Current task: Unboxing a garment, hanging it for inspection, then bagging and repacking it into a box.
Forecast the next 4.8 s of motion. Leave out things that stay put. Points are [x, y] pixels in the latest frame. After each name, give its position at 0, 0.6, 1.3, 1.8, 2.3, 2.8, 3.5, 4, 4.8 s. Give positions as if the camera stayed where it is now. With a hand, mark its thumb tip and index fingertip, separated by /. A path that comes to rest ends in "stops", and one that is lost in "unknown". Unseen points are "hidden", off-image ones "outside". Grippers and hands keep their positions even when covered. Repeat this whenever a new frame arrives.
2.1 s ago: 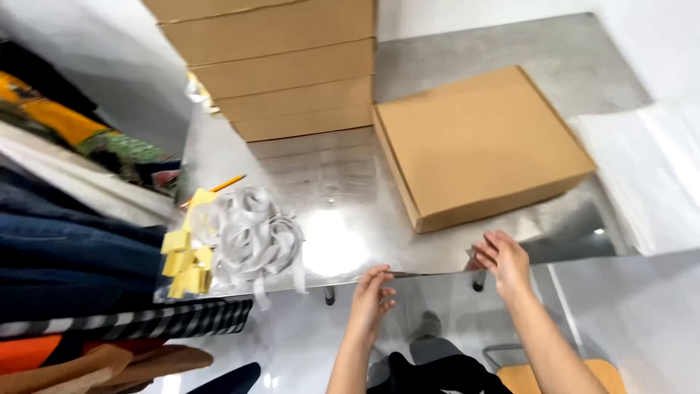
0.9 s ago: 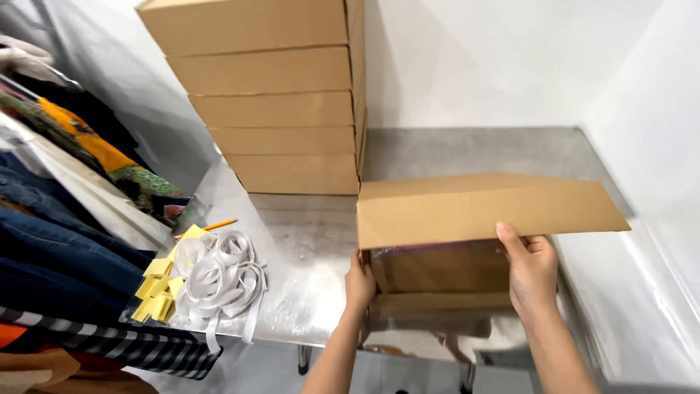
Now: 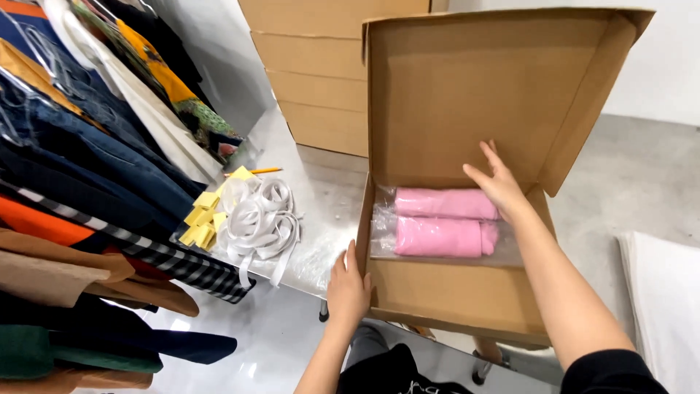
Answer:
clear plastic zip bag: [440, 241] [445, 241] [457, 222] [458, 242] [459, 248] [465, 251] [439, 332] [424, 378] [417, 387]
pink lace-trimmed top: [443, 238] [443, 238] [448, 215] [450, 228] [454, 234] [459, 240] [441, 271] [436, 283] [434, 299]
left hand: [367, 276]/[351, 243] [385, 243]/[382, 240] [379, 205]/[370, 194] [376, 215]/[381, 209] [364, 233]/[374, 210] [377, 230]/[377, 218] [333, 335]/[331, 315] [312, 385]/[334, 373] outside
right hand: [467, 166]/[482, 143] [509, 282]/[520, 238] [550, 225]/[557, 215] [553, 254]/[552, 238] [557, 254]/[548, 231] [573, 257]/[566, 232] outside/[561, 383] outside outside

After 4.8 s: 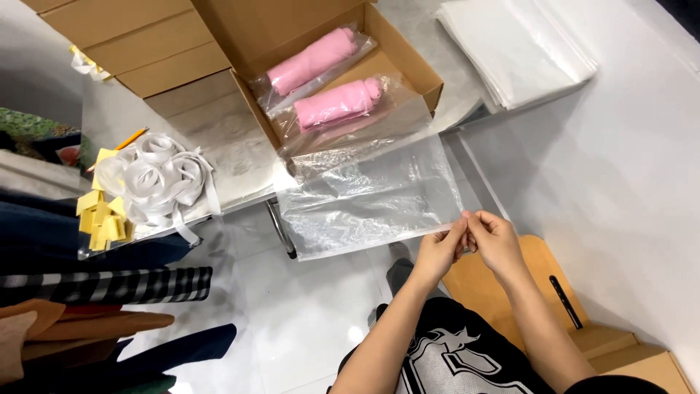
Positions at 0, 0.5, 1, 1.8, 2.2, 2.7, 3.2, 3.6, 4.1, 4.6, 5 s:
clear plastic zip bag: [366, 175] [373, 171] [369, 167] [379, 161] [389, 148] [402, 137] [395, 158] [399, 141] [404, 130] [406, 101] [377, 109]
pink lace-trimmed top: [338, 104] [335, 106] [328, 112] [328, 114] [315, 123] [323, 114] [338, 110] [340, 113] [333, 101] [349, 51] [433, 21]
left hand: [465, 218]/[466, 245] [347, 252]/[350, 268] [282, 254]/[271, 284] [317, 237]/[325, 239] [281, 208]/[303, 174] [289, 197]/[294, 124] [276, 110]/[283, 76] [274, 76]/[284, 51] [303, 89]/[290, 79] [269, 81]/[263, 85] [237, 105]/[234, 115]
right hand: [468, 215]/[464, 233] [474, 207]/[475, 223] [468, 194]/[481, 218] [488, 184]/[502, 210] [503, 146]/[512, 145] [326, 140]/[329, 126] [342, 104]/[338, 87] [340, 117]/[338, 102] [331, 91]/[319, 89] [358, 63]/[343, 58] [431, 23]/[418, 11]

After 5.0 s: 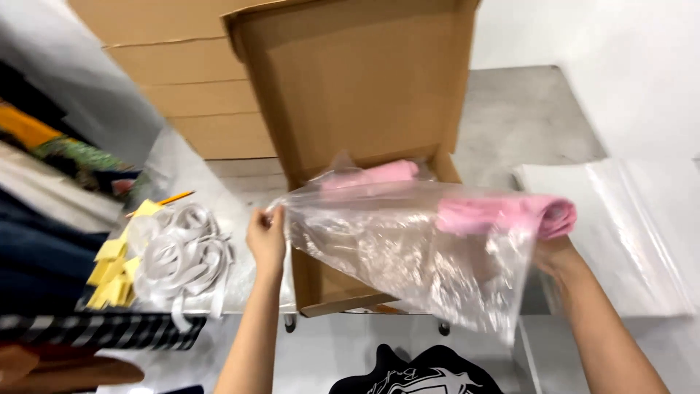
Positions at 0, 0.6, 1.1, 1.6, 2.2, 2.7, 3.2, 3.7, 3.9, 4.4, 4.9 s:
clear plastic zip bag: [421, 243] [424, 255] [408, 232] stops
pink lace-trimmed top: [506, 216] [644, 210] [300, 300] outside outside outside outside outside outside outside outside
left hand: [280, 210]/[274, 217] [301, 231]/[278, 216] [263, 339]/[266, 331] outside outside outside outside outside outside outside outside
right hand: [504, 217]/[492, 198] [687, 202]/[635, 175] [317, 263]/[301, 262] outside outside outside outside outside outside outside outside

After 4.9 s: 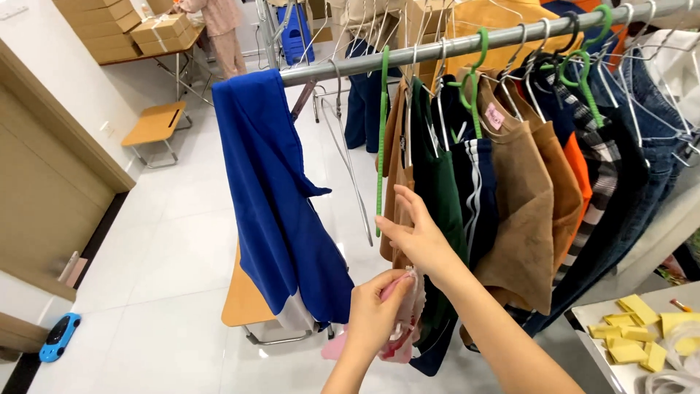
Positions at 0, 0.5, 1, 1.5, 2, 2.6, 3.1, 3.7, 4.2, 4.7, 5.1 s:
pink lace-trimmed top: [400, 323] [375, 310] [362, 316] outside outside outside outside outside outside outside outside
green plastic hanger: [382, 142] [392, 136] [437, 193] outside outside outside outside outside outside outside outside
left hand: [409, 279]/[415, 282] [378, 255]/[385, 258] [384, 267]/[390, 269] outside outside outside outside outside outside outside outside
right hand: [379, 219]/[395, 187] [392, 204]/[389, 178] [433, 294]/[439, 262] outside outside outside outside outside outside outside outside

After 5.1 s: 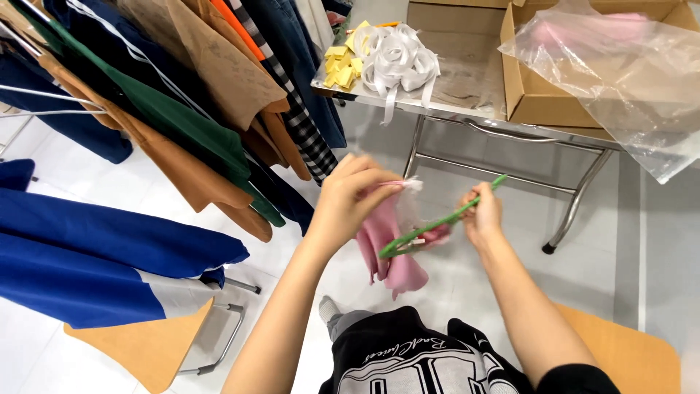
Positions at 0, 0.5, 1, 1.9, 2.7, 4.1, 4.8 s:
pink lace-trimmed top: [392, 241] [417, 231] [425, 232] [422, 221] [429, 227] [442, 231] [464, 235]
green plastic hanger: [437, 224] [477, 192] [486, 177] [484, 169] [485, 172] [481, 181] [462, 181]
left hand: [401, 187]/[403, 182] [360, 189]/[363, 186] [360, 185]/[361, 182] [347, 172]/[349, 168] [352, 176]/[354, 169] [378, 194]/[380, 188] [372, 197]/[372, 188]
right hand: [473, 185]/[472, 198] [554, 157]/[551, 166] [570, 145]/[566, 151] [571, 131]/[563, 150] [570, 132]/[556, 150] [549, 139]/[530, 151] [482, 122]/[464, 157]

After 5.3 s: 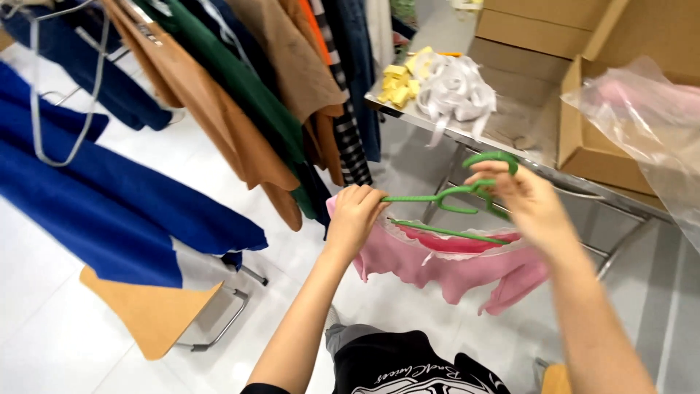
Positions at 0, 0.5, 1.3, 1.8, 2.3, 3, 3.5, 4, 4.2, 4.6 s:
pink lace-trimmed top: [443, 263] [404, 246] [425, 244] [381, 248] [277, 211] [151, 93] [155, 116] [232, 163] stops
green plastic hanger: [454, 206] [396, 201] [387, 183] [368, 184] [232, 125] outside [115, 18] [110, 38] [110, 38] hidden
left hand: [389, 203]/[385, 199] [324, 205]/[322, 203] [322, 200]/[325, 198] [292, 182]/[295, 180] [170, 115]/[165, 95] [143, 84]/[131, 64] [194, 128]/[174, 116] [321, 205]/[325, 204] [360, 206]/[370, 207] [528, 218]/[535, 224]
right hand: [500, 175]/[473, 170] [497, 211]/[480, 222] [569, 175]/[540, 173] [472, 233]/[458, 226] [300, 187]/[281, 168] [126, 51]/[104, 27] [159, 96]/[155, 65] [332, 169]/[337, 155] [405, 182]/[411, 171] [634, 254]/[634, 250]

